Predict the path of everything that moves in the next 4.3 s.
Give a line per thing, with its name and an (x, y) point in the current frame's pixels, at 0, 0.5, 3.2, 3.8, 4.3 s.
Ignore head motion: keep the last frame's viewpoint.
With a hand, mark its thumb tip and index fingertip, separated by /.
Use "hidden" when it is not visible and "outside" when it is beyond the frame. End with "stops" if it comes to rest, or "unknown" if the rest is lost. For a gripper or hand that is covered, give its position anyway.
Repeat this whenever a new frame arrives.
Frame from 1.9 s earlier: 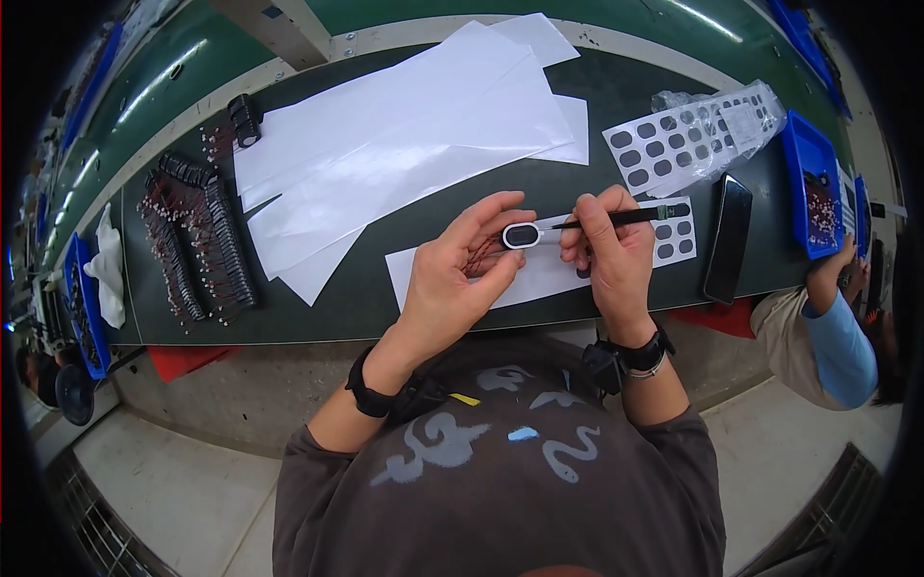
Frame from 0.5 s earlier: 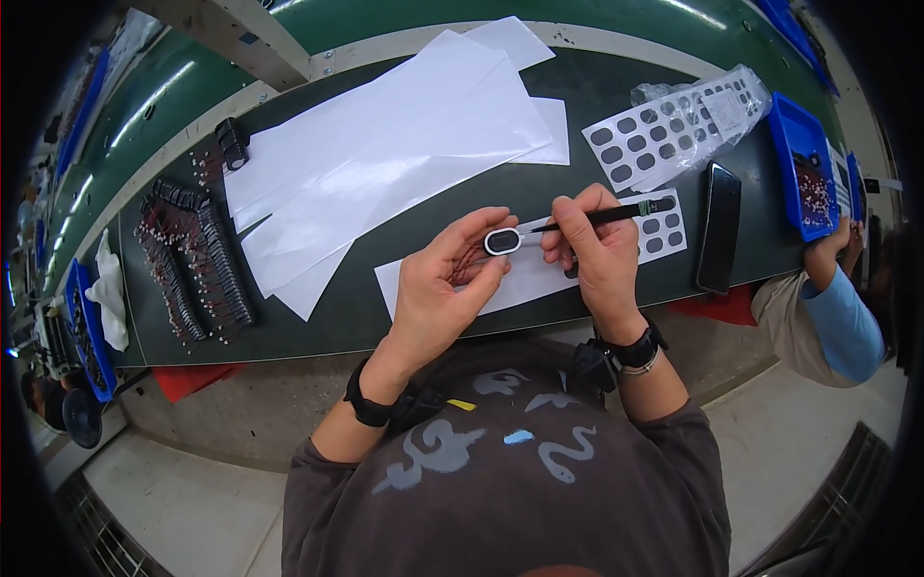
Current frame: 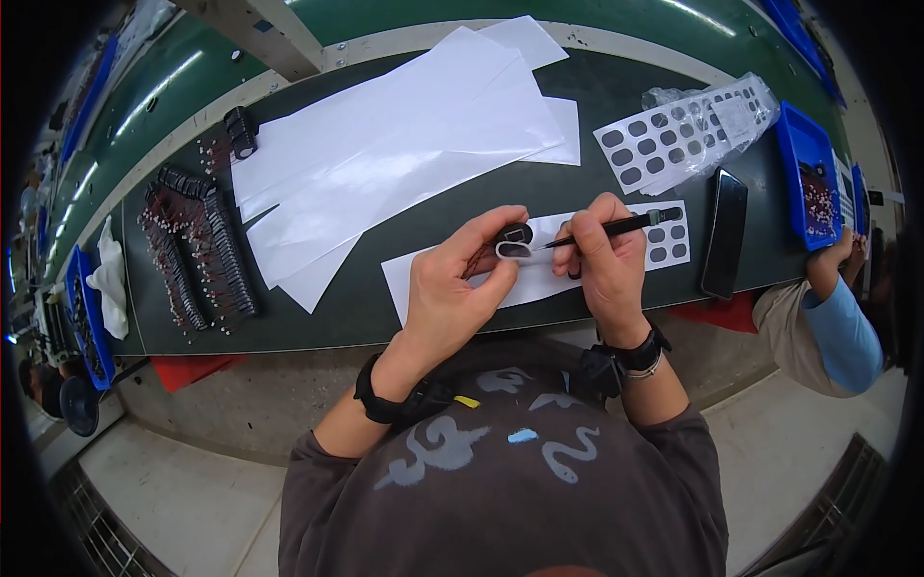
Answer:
black tweezers: (609, 228) (612, 216) (608, 225) (534, 295) (547, 251)
small oval speaker: (514, 237) (516, 236) (514, 242) (501, 234) (489, 226)
left hand: (511, 256)/(514, 210) (511, 256)/(498, 190) (512, 264)/(513, 223) (503, 255)/(485, 191) (492, 239)/(457, 164)
right hand: (580, 209)/(579, 232) (584, 196)/(580, 220) (573, 204)/(573, 226) (526, 266)/(514, 230) (529, 253)/(498, 222)

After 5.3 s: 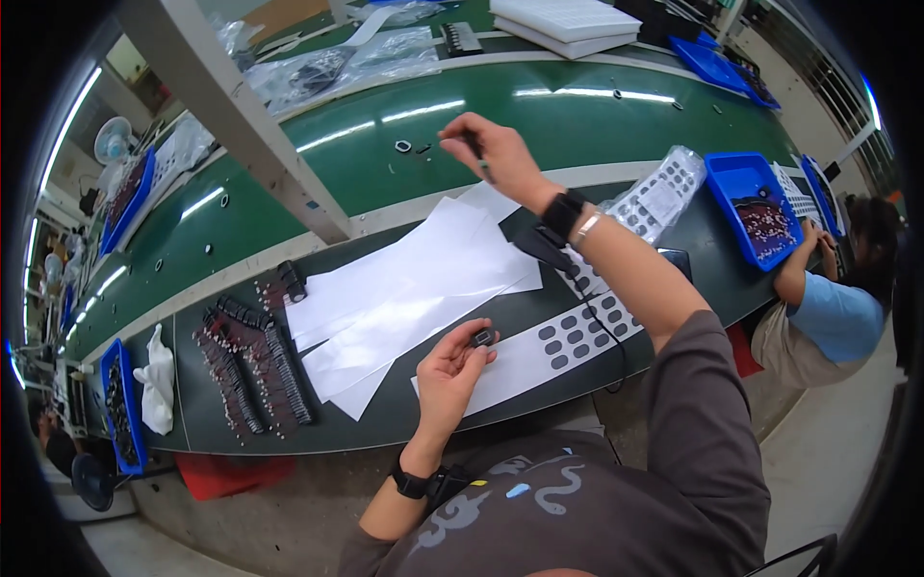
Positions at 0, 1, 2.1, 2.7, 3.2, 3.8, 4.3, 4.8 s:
black tweezers: (478, 154) (602, 329) (605, 326) (610, 328) (606, 327) (597, 311) (591, 309) (587, 311)
small oval speaker: (484, 338) (519, 338) hidden hidden (523, 338) (522, 338) (520, 339) (511, 344)
white oval adhesive ring: hidden (547, 358) (547, 358) (547, 358) (547, 358) (534, 336) (528, 338) (515, 342)
left hand: (483, 351)/(477, 318) (525, 348)/(523, 322) unknown
right hand: (453, 149)/(446, 149) (567, 340)/(574, 340) (569, 335)/(575, 339) (571, 334)/(579, 340) (570, 339)/(575, 343) (577, 304)/(574, 320) (570, 303)/(566, 319) (555, 311)/(555, 321)

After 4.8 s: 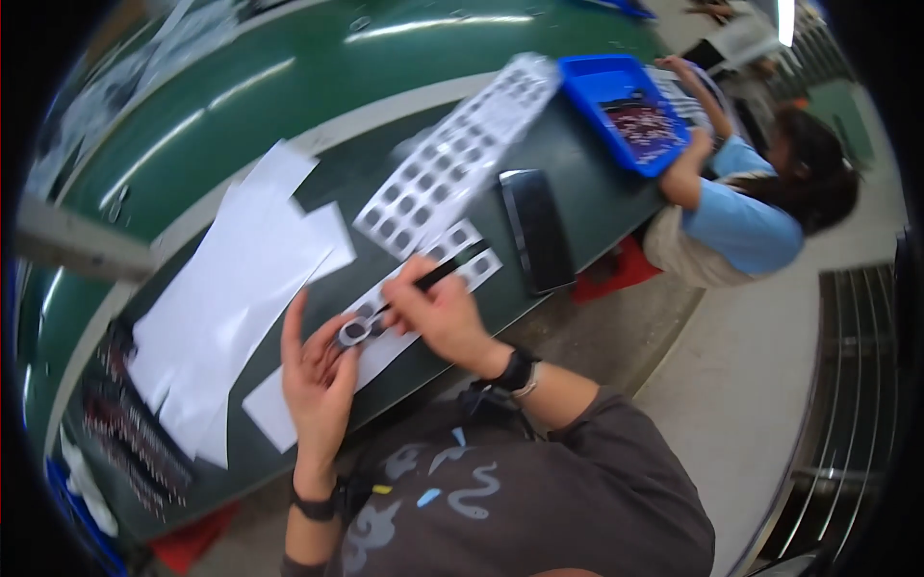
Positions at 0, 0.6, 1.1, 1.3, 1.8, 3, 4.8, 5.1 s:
white oval adhesive ring: (354, 332) (362, 326) (368, 317) (364, 322) (376, 322) (363, 327) stops
left hand: (353, 349)/(302, 294) (357, 348)/(349, 314) (365, 341)/(355, 302) (364, 345)/(329, 291) (366, 345)/(315, 284) (367, 346)/(311, 282) unknown
right hand: (391, 284)/(396, 295) (390, 291)/(399, 298) (411, 265)/(415, 283) (404, 271)/(410, 287) (416, 278)/(418, 292) (400, 289)/(410, 298) stops

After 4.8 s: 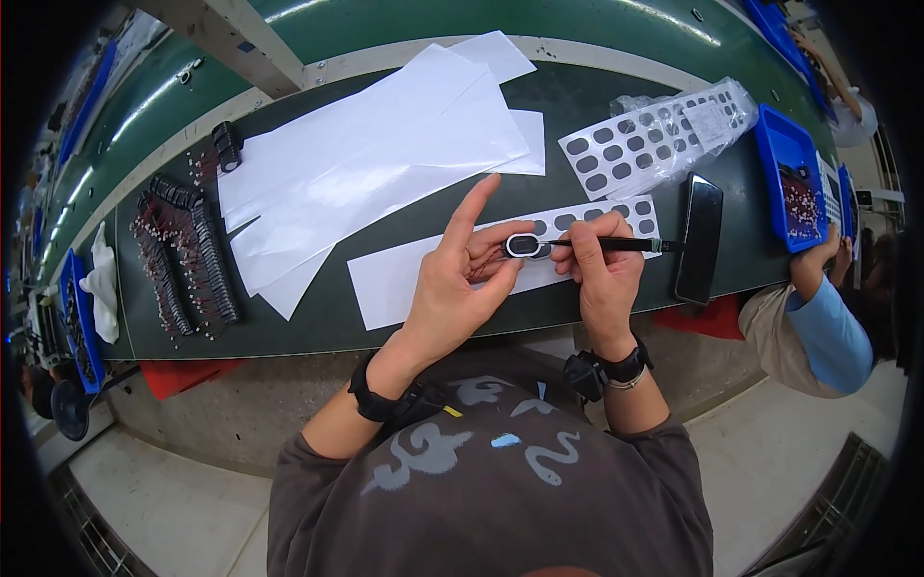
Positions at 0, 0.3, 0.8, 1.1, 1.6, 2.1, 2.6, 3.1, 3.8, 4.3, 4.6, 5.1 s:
black tweezers: (614, 244) (612, 244) (614, 243) (613, 242) (613, 242) (614, 242) (612, 243) (618, 261) (560, 289) (561, 266) (554, 249) outside
small oval speaker: hidden (520, 245) (521, 246) (521, 246) (520, 247) (521, 247) (520, 249) (522, 253) (510, 241) (506, 239) (496, 227) outside

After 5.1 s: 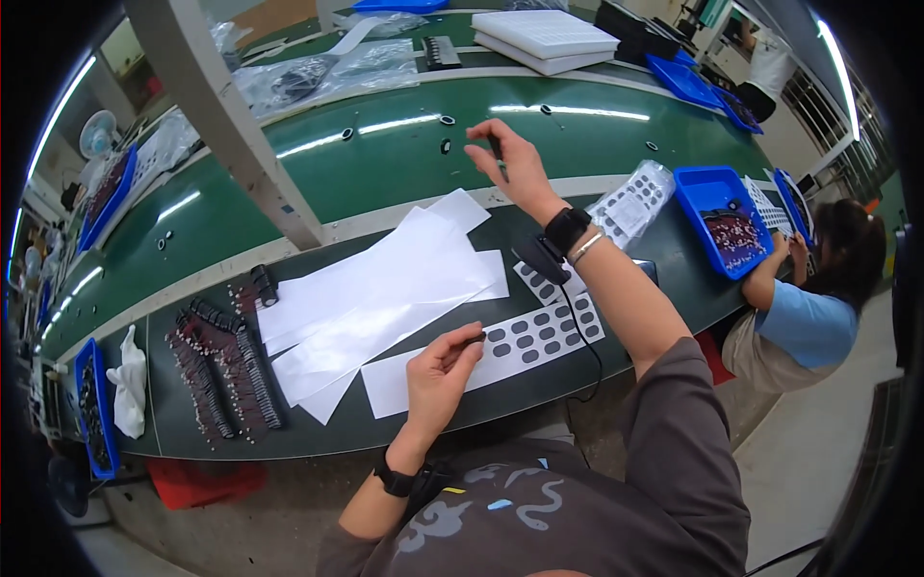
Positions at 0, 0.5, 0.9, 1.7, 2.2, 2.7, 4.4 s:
black tweezers: (498, 151) (583, 340) (568, 331) (564, 332) (558, 317) (555, 318) hidden
small oval speaker: hidden (453, 346) (491, 343) (482, 339) (485, 342) stops
left hand: (475, 346)/(477, 330) (459, 362)/(457, 337) (491, 353)/(491, 325) (485, 353)/(462, 306) (488, 354)/(457, 300) stops
right hand: (474, 148)/(472, 144) (561, 329)/(556, 322) (531, 338)/(540, 340) (529, 338)/(537, 338) (533, 312)/(535, 325) (527, 315)/(530, 327) unknown

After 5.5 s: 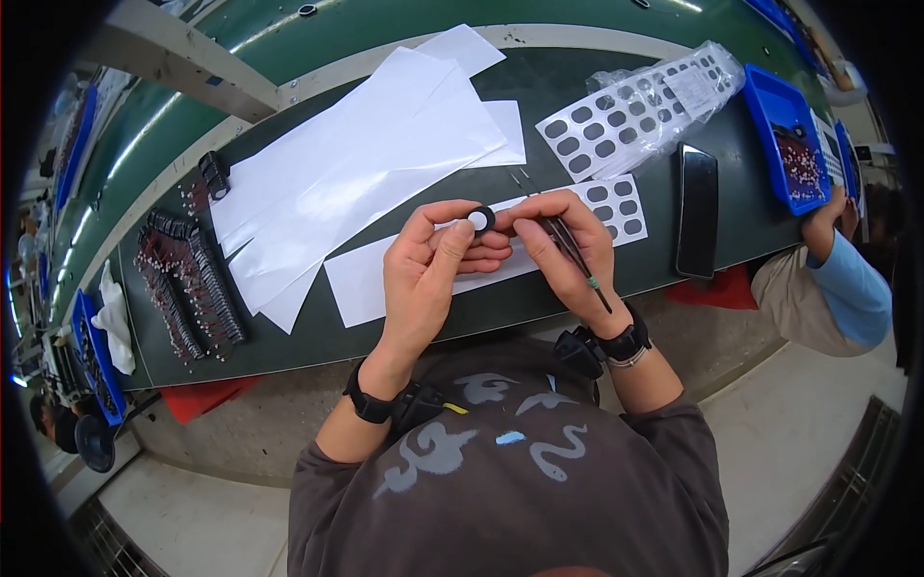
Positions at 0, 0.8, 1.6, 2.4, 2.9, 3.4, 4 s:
black tweezers: (564, 242) (563, 238) (558, 233) (557, 234) (541, 267) (533, 274) (611, 279)
small oval speaker: (481, 219) (487, 219) (304, 4) stops
short stack of wired speakers: (214, 175) (214, 175) (214, 175) (259, 193) (492, 238) (454, 223) (411, 212)
left hand: (464, 224)/(478, 211) (464, 213)/(474, 206) (346, 123)/(342, 93) (278, 233)/(223, 156) (483, 269)/(473, 178) (431, 228)/(436, 191) (381, 212)/(403, 174)
right hand: (529, 222)/(520, 210) (523, 220)/(514, 210) (524, 217)/(517, 213) (510, 215)/(504, 198) (494, 269)/(492, 214) (496, 258)/(498, 216) (602, 258)/(544, 207)

